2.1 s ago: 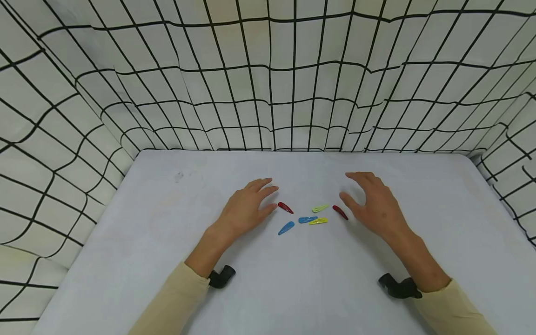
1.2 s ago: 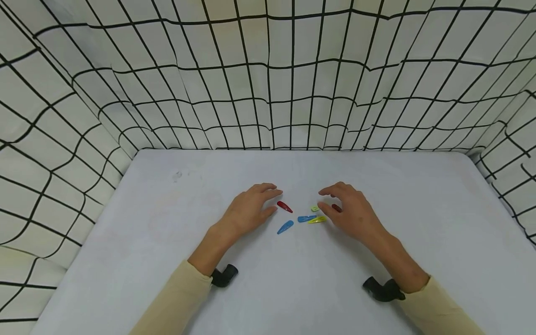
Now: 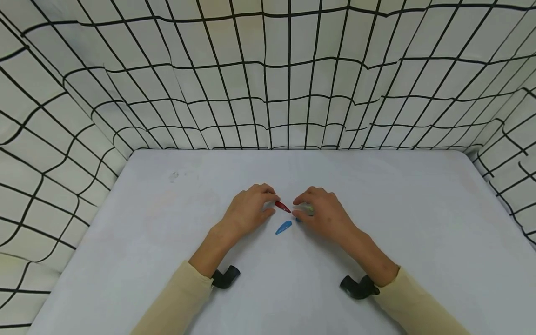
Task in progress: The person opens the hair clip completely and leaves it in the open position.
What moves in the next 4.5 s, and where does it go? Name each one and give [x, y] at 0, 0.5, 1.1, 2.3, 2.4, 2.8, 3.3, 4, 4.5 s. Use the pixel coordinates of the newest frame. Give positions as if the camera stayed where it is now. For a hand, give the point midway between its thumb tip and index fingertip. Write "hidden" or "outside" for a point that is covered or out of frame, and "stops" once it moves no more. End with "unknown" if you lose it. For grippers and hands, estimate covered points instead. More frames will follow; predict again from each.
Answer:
red snap hair clip: [282, 207] [282, 207] [282, 209] [286, 196] [286, 195] [287, 194] [286, 192] stops
left hand: [266, 206] [266, 208] [265, 209] [270, 200] [270, 198] [272, 198] [271, 194] stops
right hand: [283, 209] [279, 212] [276, 212] [281, 199] stops

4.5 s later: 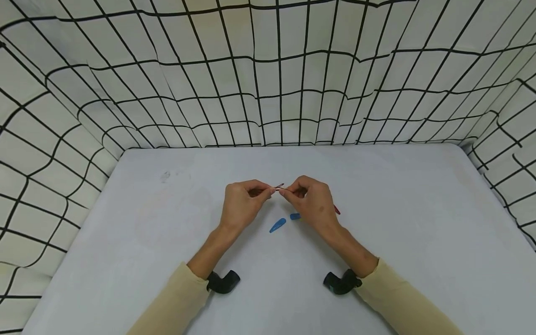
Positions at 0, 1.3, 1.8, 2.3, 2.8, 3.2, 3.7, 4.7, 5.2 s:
red snap hair clip: [277, 188] [270, 188] [269, 190] [266, 195] [258, 194] [254, 197] [251, 201] stops
left hand: [263, 191] [258, 189] [255, 193] [249, 198] [244, 198] [241, 202] [239, 205] [236, 203] [235, 202]
right hand: [274, 194] [270, 190] [268, 189] [261, 190] [252, 186] [246, 188] [241, 193] stops

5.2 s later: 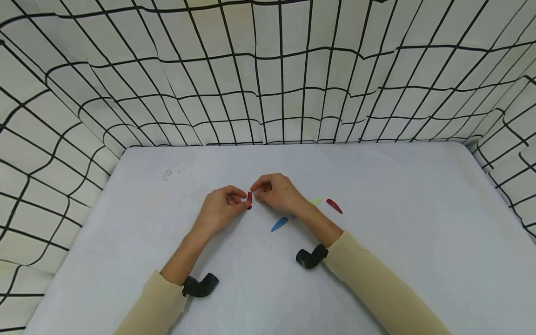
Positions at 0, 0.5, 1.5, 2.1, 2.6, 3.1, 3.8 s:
left hand: [236, 201] [234, 201] [255, 218] [264, 227] [265, 229] [264, 227] [265, 211]
right hand: [244, 193] [253, 197] [272, 211] [274, 222] [272, 224] [274, 226] [278, 215]

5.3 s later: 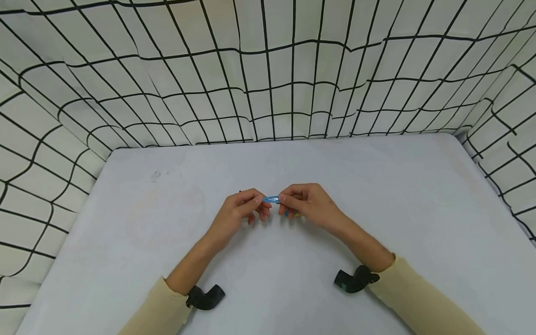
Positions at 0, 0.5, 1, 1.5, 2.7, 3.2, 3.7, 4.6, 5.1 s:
blue snap hair clip: [272, 200] [272, 200] [273, 200] [274, 196] [273, 203] [273, 200] [272, 200] [260, 201] [257, 200]
left hand: [257, 201] [256, 201] [257, 201] [257, 200] [261, 196] [260, 197] [260, 208] [250, 210] [243, 211]
right hand: [269, 201] [269, 201] [270, 202] [271, 199] [265, 197] [263, 198] [261, 197] [252, 197] [248, 197]

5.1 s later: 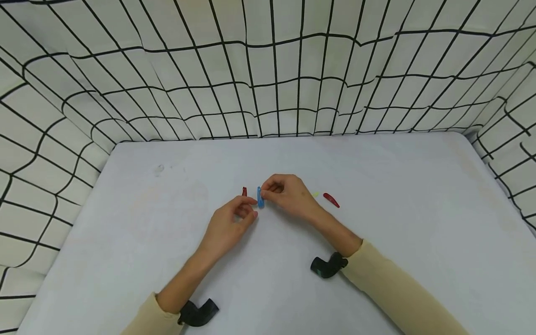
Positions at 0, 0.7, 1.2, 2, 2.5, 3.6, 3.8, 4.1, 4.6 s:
left hand: [247, 208] [244, 212] [244, 213] [244, 212] [250, 214] [273, 211] [275, 211] stops
right hand: [252, 194] [247, 194] [244, 192] [248, 193] [263, 189] [293, 199] [293, 204] [295, 208] [292, 211]

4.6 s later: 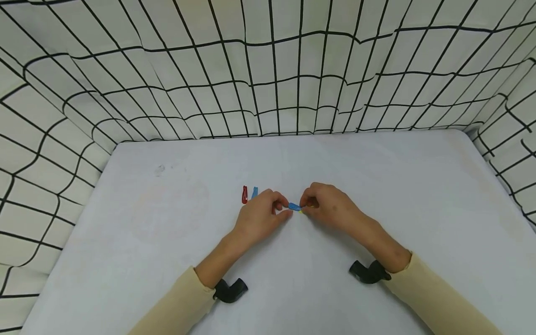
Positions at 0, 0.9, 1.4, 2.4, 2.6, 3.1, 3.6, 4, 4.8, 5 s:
blue snap hair clip: [295, 207] [295, 201] [296, 198] [293, 197] [293, 197] [293, 196] [294, 191] [295, 190] [288, 187] [287, 187]
left hand: [279, 211] [277, 202] [280, 201] [279, 200] [279, 200] stops
right hand: [293, 210] [293, 202] [293, 199] [291, 201] [290, 200] [290, 198] [291, 193] [292, 191] [285, 184] [282, 185]

